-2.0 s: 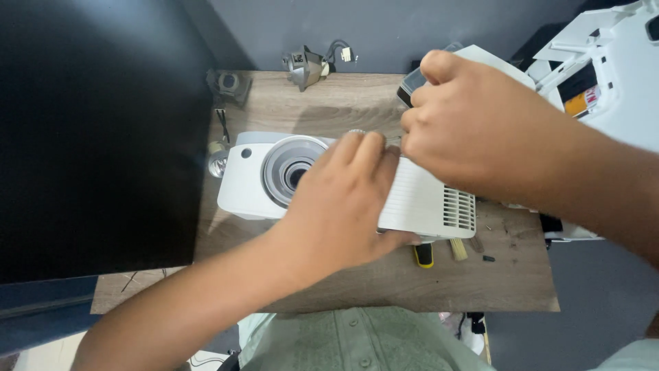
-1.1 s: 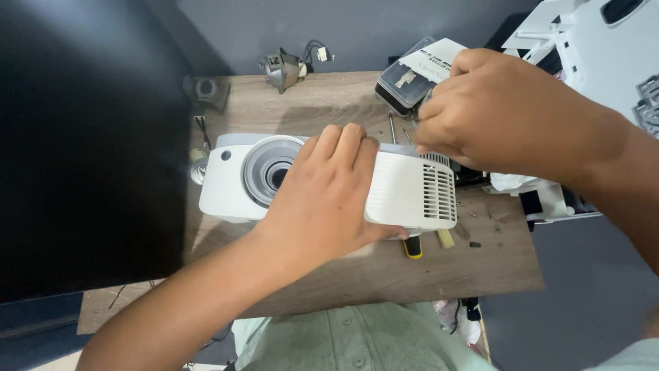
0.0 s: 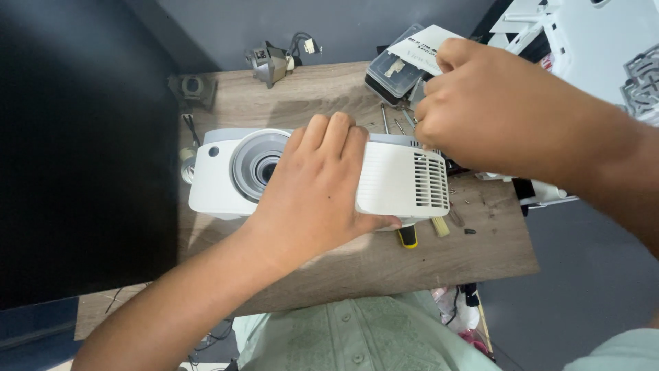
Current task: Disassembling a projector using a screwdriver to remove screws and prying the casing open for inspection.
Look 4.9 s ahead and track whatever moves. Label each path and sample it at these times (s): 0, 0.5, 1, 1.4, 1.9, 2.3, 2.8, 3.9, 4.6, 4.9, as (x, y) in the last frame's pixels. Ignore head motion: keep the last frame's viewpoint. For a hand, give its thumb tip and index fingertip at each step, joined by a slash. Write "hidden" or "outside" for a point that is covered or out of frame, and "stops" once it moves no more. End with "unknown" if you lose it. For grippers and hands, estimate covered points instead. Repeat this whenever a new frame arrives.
white projector: (319, 178) (320, 174) (318, 176) (319, 178) (328, 184) (328, 184) (331, 184) (325, 182) (311, 177) (285, 176)
left hand: (395, 226)/(356, 156) (401, 230)/(370, 151) (403, 228)/(378, 166) (400, 226)/(380, 167) (376, 234)/(335, 137) (336, 224)/(281, 147) (353, 231)/(285, 147) (363, 223)/(305, 141) (367, 232)/(309, 140) (267, 214)/(202, 153)
right hand: (463, 112)/(465, 150) (450, 135)/(455, 170) (448, 152)/(450, 175) (451, 155)/(453, 171) (408, 198)/(406, 143) (384, 227)/(385, 141) (387, 234)/(390, 145) (261, 102)/(275, 99) (257, 120)/(266, 127) (271, 114)/(272, 127)

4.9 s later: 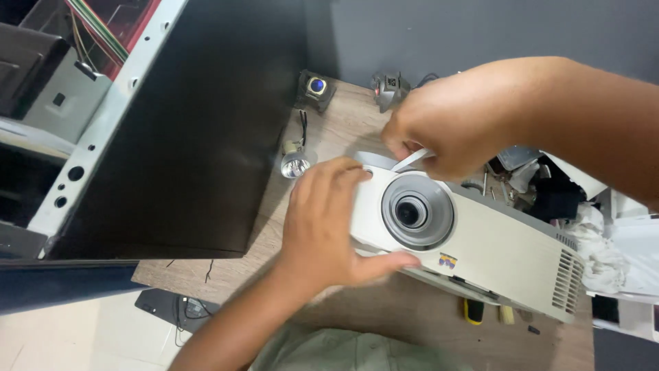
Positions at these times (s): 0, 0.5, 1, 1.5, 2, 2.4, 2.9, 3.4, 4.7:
white projector: (460, 239) (460, 238) (473, 237) (475, 239) (472, 241) (469, 243) (467, 239) (465, 242) (460, 250)
thin metal pry tool: (414, 159) (406, 160) (396, 160) (414, 155) (427, 150) (431, 152) (454, 161) (452, 155) hidden
left hand: (422, 267)/(373, 180) (411, 268)/(372, 162) (423, 279)/(373, 174) (421, 278)/(376, 167) (461, 291)/(408, 184) (490, 286)/(415, 186) (469, 286)/(428, 192) (448, 285)/(430, 186) (444, 284)/(423, 191)
right hand: (433, 161)/(424, 171) (421, 159)/(418, 165) (424, 150)/(439, 158) (416, 159)/(430, 171) (431, 152)/(457, 159) (433, 149)/(465, 157) (455, 165)/(471, 178) (449, 173)/(454, 176) (493, 167)/(491, 195)

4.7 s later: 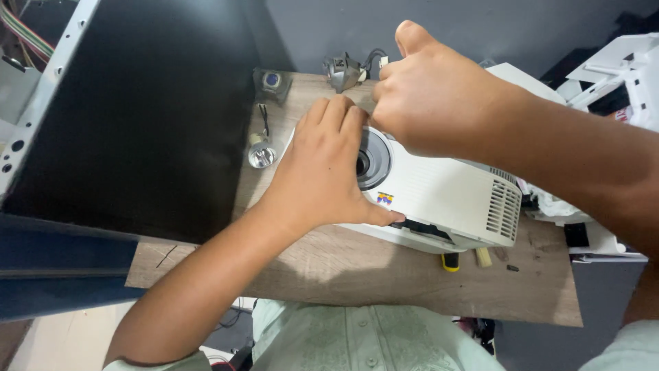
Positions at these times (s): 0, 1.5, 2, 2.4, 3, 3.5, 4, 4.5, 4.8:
white projector: (402, 185) (398, 193) (391, 197) (392, 185) (404, 182) (391, 161) (389, 149) (374, 150) (375, 149)
thin metal pry tool: hidden hidden hidden (459, 112) (470, 85) (494, 119) (495, 156) (489, 153) (484, 150)
left hand: (397, 221)/(358, 138) (396, 228)/(354, 138) (368, 123)/(337, 84) (375, 100)/(364, 71) (445, 290)/(415, 206) (335, 225)/(366, 166) (441, 184)/(418, 107) (455, 157)/(428, 105) (455, 151)/(429, 108)
right hand: (420, 109)/(423, 134) (421, 124)/(415, 143) (446, 120)/(451, 145) (474, 113)/(494, 121) (480, 85)/(471, 105) (512, 120)/(498, 131) (505, 158)/(504, 158) (499, 158)/(503, 156) (513, 144)/(508, 163)

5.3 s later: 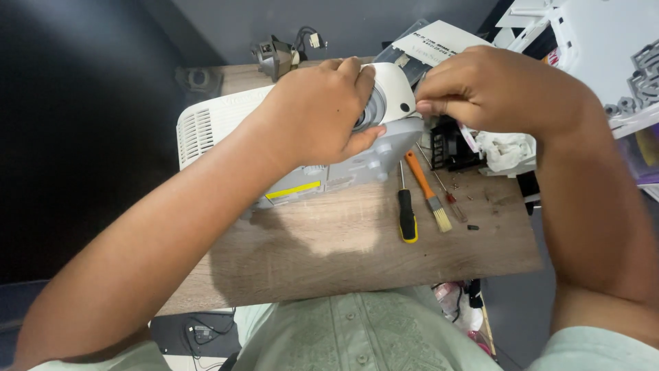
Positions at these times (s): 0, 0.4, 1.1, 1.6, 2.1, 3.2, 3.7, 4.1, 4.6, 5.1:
white projector: (301, 137) (302, 137) (305, 135) (305, 131) (305, 135) (304, 132) (313, 135) (284, 144) (314, 158) (339, 153)
thin metal pry tool: (415, 112) (412, 113) (412, 119) (426, 107) (399, 124) hidden (416, 200) (381, 129) hidden hidden
left hand: (383, 131)/(359, 83) (381, 146)/(354, 77) (383, 139)/(354, 93) (340, 149)/(333, 56) (347, 140)/(324, 81) (210, 124)/(225, 86) (177, 149)/(187, 103) (250, 252)/(200, 181) (354, 290)/(293, 244) (229, 66)/(255, 38)
right hand: (421, 109)/(447, 119) (412, 109)/(451, 114) (411, 115)/(429, 128) (432, 104)/(452, 112) (403, 119)/(442, 125) (440, 180)/(427, 169) (434, 176)/(424, 181) (402, 94)/(397, 111) (372, 261)/(402, 219) (363, 279)/(434, 234)

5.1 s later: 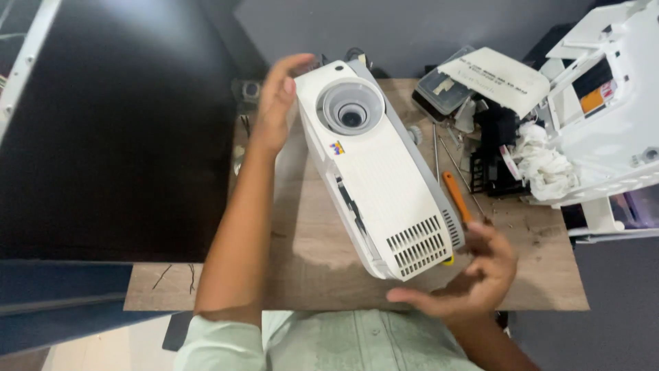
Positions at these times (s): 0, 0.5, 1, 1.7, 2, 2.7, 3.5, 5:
white projector: (379, 173) (375, 174) (361, 197) (347, 228) (356, 214) (358, 171) (356, 171) (361, 181)
left hand: (285, 87)/(307, 63) (276, 132)/(295, 94) (264, 218)/(248, 158) (232, 223)/(219, 199) (270, 241)/(242, 164) (290, 213)/(250, 147) (330, 207)/(285, 125) (313, 132)/(307, 128)
right hand: (395, 298)/(470, 260) (446, 257)/(494, 231) (470, 242)/(509, 225) (496, 269)/(510, 274) (463, 254)/(503, 243) (501, 170)/(507, 171) (473, 217)/(476, 213) (331, 126)/(334, 126)

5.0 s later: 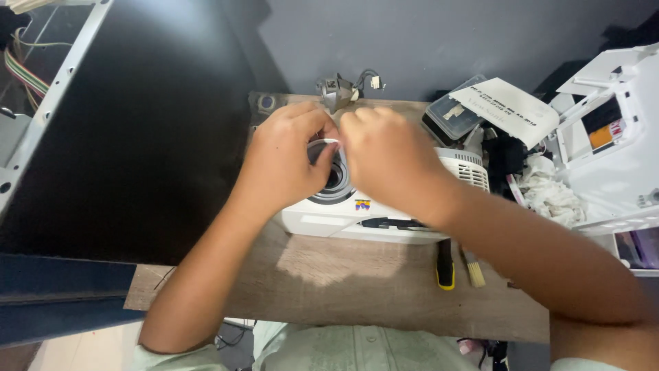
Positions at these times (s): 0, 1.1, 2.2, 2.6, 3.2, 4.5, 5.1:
left hand: (333, 145)/(328, 141) (336, 143)/(332, 143) (377, 223)/(371, 155) (382, 225)/(373, 148) (387, 224)/(367, 161) (400, 149)/(358, 148) (401, 148)/(361, 144)
right hand: (350, 140)/(352, 140) (362, 138)/(375, 158) (356, 134)/(379, 151) (360, 133)/(375, 150) (407, 150)/(427, 154) (426, 149)/(464, 162) (432, 155)/(471, 165)

